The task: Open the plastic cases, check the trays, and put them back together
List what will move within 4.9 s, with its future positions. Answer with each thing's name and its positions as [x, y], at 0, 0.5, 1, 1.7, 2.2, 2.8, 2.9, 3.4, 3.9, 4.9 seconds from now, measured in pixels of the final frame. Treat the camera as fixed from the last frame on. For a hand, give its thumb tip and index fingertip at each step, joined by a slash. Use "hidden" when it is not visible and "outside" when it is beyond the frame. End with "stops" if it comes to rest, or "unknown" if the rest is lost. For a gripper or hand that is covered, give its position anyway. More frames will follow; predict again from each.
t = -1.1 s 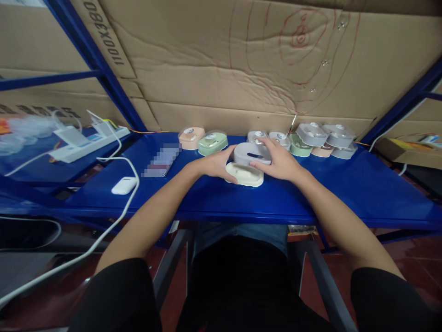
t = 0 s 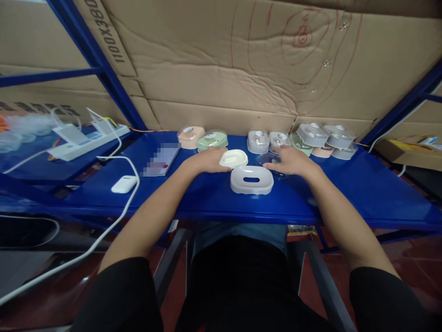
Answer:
gray slotted plastic case: [252, 180] [252, 180] [250, 184] [248, 181] [250, 185] [252, 170] [251, 169] [249, 173] [256, 158] [273, 132]
cream plastic tray: [233, 159] [233, 159] [233, 159] [234, 158] [236, 162] [254, 184] [252, 184] [250, 185] hidden hidden
clear plastic lid with sticker: [269, 161] [263, 161] [248, 176] [247, 176] [250, 178] [253, 165] [251, 165] [249, 168] [257, 152] [273, 127]
left hand: [230, 172]/[228, 159] [231, 171]/[230, 160] [231, 171]/[229, 161] [231, 170]/[229, 160] [232, 176]/[234, 153] [246, 188]/[251, 152] [245, 186]/[250, 151] [246, 184]/[252, 160] [244, 157]/[244, 145] [226, 152]/[221, 139]
right hand: [261, 164]/[268, 157] [258, 178]/[253, 153] [249, 193]/[242, 167] [248, 197]/[239, 164] [256, 200]/[240, 166] [254, 185]/[245, 154] [252, 185]/[243, 153] [250, 190]/[243, 158] [258, 175]/[255, 141] [262, 136]/[283, 123]

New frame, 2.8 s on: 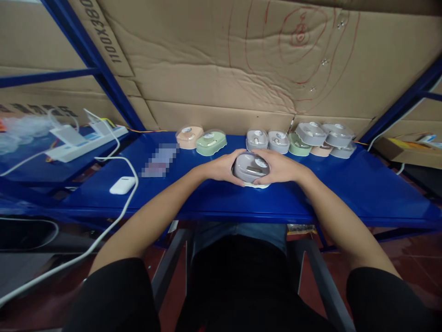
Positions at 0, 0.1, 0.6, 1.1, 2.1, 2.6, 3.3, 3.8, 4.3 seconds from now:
gray slotted plastic case: [251, 170] [249, 169] [248, 173] [255, 157] [272, 131] stops
clear plastic lid with sticker: [251, 164] [249, 164] [248, 167] [256, 152] [272, 126] stops
green slotted plastic case: [211, 144] [211, 144] [211, 144] [211, 144] [217, 144] [217, 146] [244, 166] [235, 161] [242, 158]
clear plastic lid with sticker: [211, 139] [211, 139] [211, 139] [211, 139] [218, 140] [218, 142] [247, 158] [266, 163] hidden
left hand: [245, 187]/[250, 152] [244, 185]/[249, 151] [245, 184]/[251, 159] [242, 157]/[242, 145] [225, 152]/[220, 139] [220, 160]/[213, 141] [239, 180]/[243, 149] [227, 174]/[232, 148] [235, 168]/[236, 136]
right hand: [253, 185]/[244, 153] [251, 185]/[242, 153] [249, 190]/[242, 158] [257, 175]/[253, 140] [261, 135]/[281, 122] [257, 145]/[258, 138] [244, 175]/[243, 149] [264, 178]/[270, 160] [244, 169]/[246, 144]

